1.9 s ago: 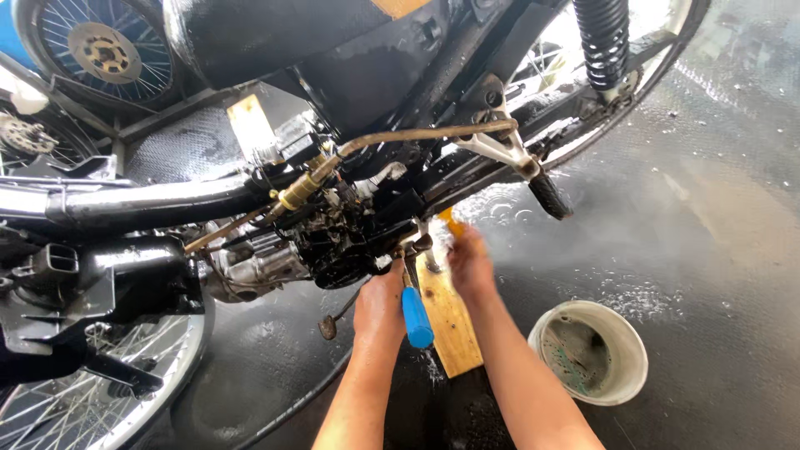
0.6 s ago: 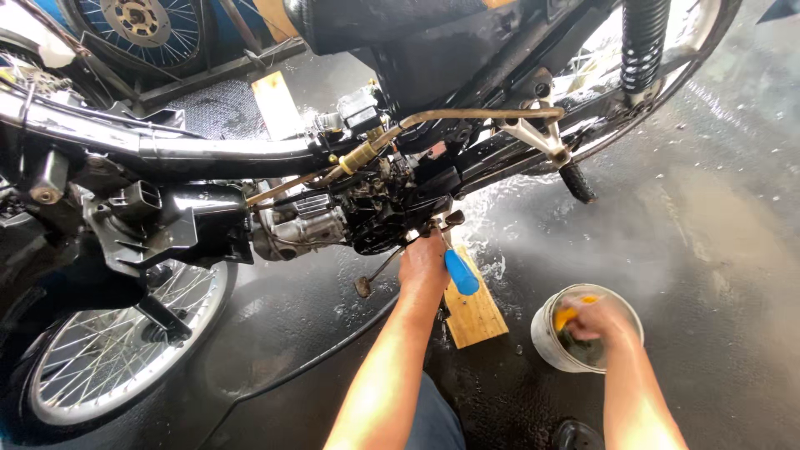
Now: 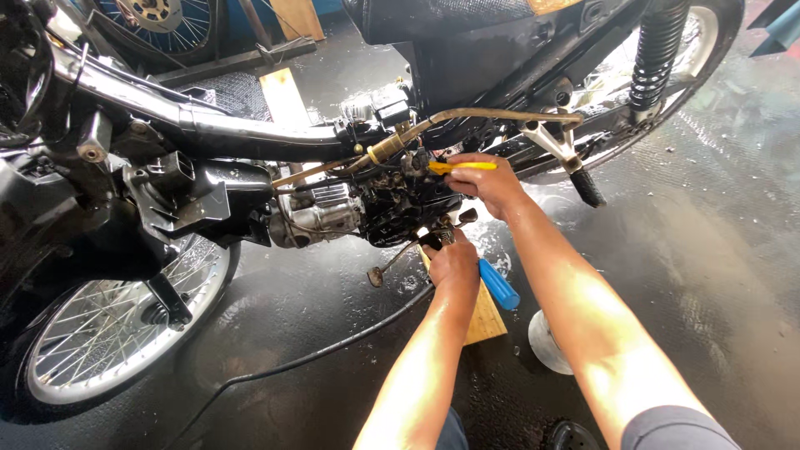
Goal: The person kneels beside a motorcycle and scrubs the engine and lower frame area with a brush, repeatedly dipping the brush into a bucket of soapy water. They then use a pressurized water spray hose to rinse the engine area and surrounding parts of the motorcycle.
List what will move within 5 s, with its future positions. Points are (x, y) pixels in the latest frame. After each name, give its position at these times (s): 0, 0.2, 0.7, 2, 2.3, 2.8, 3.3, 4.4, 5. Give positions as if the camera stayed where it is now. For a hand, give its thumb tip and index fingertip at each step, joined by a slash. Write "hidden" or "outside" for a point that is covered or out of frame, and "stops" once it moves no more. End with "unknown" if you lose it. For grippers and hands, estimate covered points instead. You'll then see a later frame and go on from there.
yellow-handled brush: (448, 167) (457, 155) (448, 159) (441, 164) (446, 162) (436, 169) (443, 163) (601, 303) (401, 201)
right hand: (458, 170)/(453, 157) (462, 161)/(458, 149) (453, 174)/(446, 165) (443, 157)/(445, 154) (446, 158)/(447, 158) (427, 165)/(430, 164) (431, 158)/(428, 156) (607, 290)/(606, 289) (408, 213)/(407, 212)

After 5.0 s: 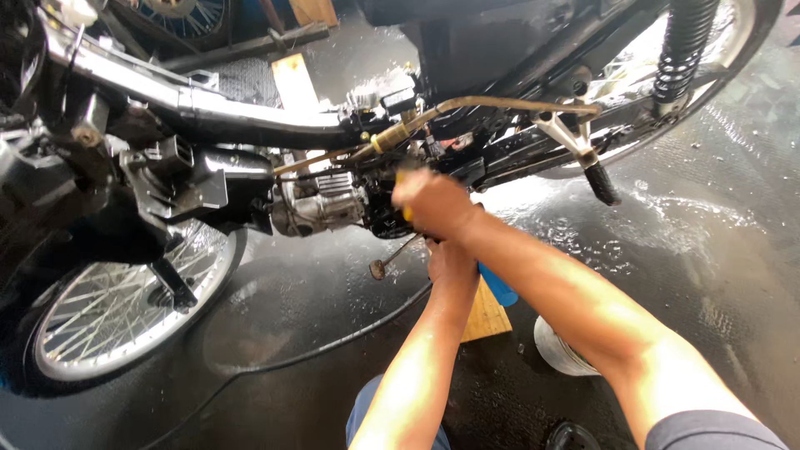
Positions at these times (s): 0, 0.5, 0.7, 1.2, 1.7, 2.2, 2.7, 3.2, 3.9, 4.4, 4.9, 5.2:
yellow-handled brush: (408, 191) (410, 184) (410, 190) (409, 184) (434, 175) (507, 251) (566, 313) stops
blue-handled spray gun with hose: (488, 275) (490, 282) (493, 284) (484, 261) (483, 262) (484, 262) (475, 280) (501, 303) (490, 235) (477, 242) (462, 251) (456, 243)
left hand: (474, 249)/(461, 224) (474, 249)/(464, 224) (473, 244)/(466, 215) (469, 249)/(467, 223) (466, 245)/(461, 230) (467, 252)/(464, 230) (448, 268)/(442, 238) (481, 295)/(466, 269) (464, 295)/(447, 283) (464, 305)/(449, 288) (459, 312)/(441, 292) (456, 306)/(437, 287)
right hand: (415, 204)/(414, 204) (417, 196)/(404, 195) (410, 195)/(407, 189) (423, 205)/(404, 200) (434, 185)/(432, 176) (567, 306)/(627, 283) (485, 298)/(493, 276) (519, 321)/(518, 298) (501, 249)/(503, 232) (484, 254)/(485, 237) (464, 259)/(468, 243) (454, 257)/(457, 240)

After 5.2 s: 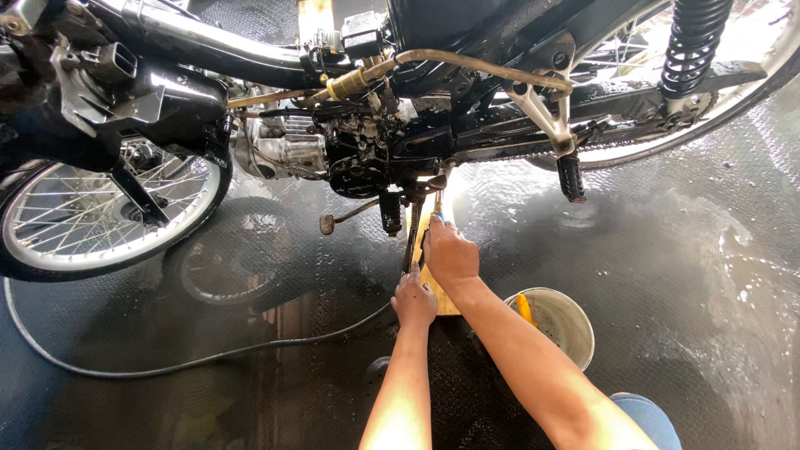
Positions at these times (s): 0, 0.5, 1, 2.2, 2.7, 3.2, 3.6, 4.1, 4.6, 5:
blue-handled spray gun with hose: (439, 221) (435, 223) (433, 229) (433, 249) (438, 255) (443, 247) (477, 221) (514, 210) stops
left hand: (427, 285)/(414, 263) (425, 288)/(411, 268) (427, 294)/(412, 274) (429, 312)/(417, 287) (432, 315)/(421, 288) (441, 301)/(427, 273) (455, 284)/(443, 256) (477, 282)/(469, 254) stops
right hand: (429, 234)/(437, 218) (421, 238)/(430, 227) (420, 243)/(428, 235) (424, 263)/(434, 250) (433, 270)/(441, 256) (441, 256)/(447, 239) (482, 238)/(488, 222) (527, 226)/(529, 212) (521, 227)/(522, 213) (528, 230)/(528, 218)

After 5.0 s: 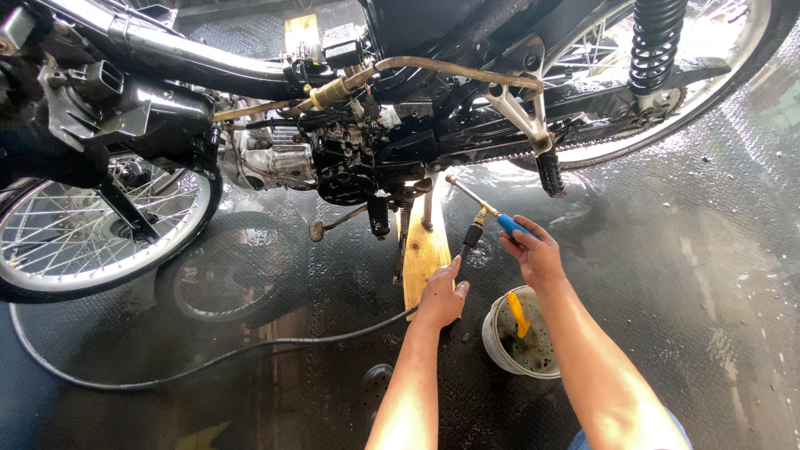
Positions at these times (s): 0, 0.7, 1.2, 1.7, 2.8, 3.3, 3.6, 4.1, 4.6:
blue-handled spray gun with hose: (498, 216) (502, 213) (484, 197) (467, 168) (389, 208) (415, 184) (425, 188) (445, 200) (444, 212)
left hand: (466, 284)/(456, 257) (470, 282)/(457, 253) (471, 271)/(451, 237) (471, 269)/(434, 215) (398, 219)/(365, 179) (418, 190)/(404, 152) (437, 202)/(419, 157) (433, 198)/(428, 170) (432, 196)/(424, 172)
right hand: (516, 231)/(515, 219) (514, 225)/(516, 212) (482, 192)/(498, 183) (450, 165)/(451, 152) (375, 216)/(379, 189) (389, 201)/(390, 196) (406, 193)/(405, 200) (427, 204)/(420, 197) (420, 205)/(414, 215)

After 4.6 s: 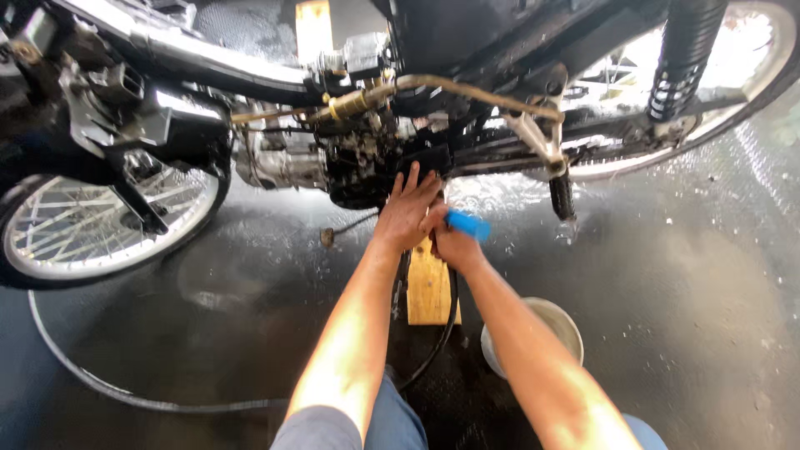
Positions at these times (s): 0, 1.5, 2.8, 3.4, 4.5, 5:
blue-handled spray gun with hose: (455, 220) (465, 222) (441, 215) (437, 218) (433, 219) (428, 221)
left hand: (445, 206)/(437, 179) (453, 213)/(439, 184) (381, 174)/(409, 167) (420, 185)/(435, 180) (390, 174)/(419, 172) (401, 179)/(424, 177)
right hand: (431, 212)/(425, 222) (440, 216)/(436, 205) (422, 213)/(424, 200) (423, 215)/(423, 203) (417, 210)/(422, 197) (415, 214)/(419, 202)

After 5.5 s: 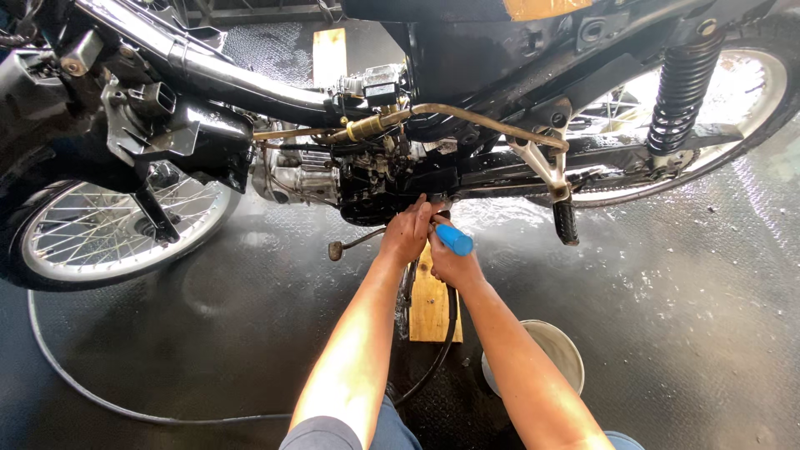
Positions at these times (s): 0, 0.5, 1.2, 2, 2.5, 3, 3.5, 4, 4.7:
blue-handled spray gun with hose: (445, 234) (450, 253) (451, 268) (463, 270) (456, 278) (446, 286) (435, 298) (448, 280) (448, 246)
left hand: (426, 206)/(440, 203) (419, 207)/(433, 207) (442, 236)/(441, 216) (436, 227)/(445, 213) (433, 233)/(446, 217) (432, 237)/(437, 224) (428, 235)/(428, 228) (400, 217)/(404, 205) (393, 218)/(400, 218)
right hand: (429, 231)/(432, 220) (428, 244)/(431, 228) (435, 259)/(434, 246) (443, 261)/(442, 250) (437, 273)/(437, 261) (431, 285)/(429, 275) (422, 300)/(418, 294) (430, 272)/(432, 255) (429, 241)/(428, 225)

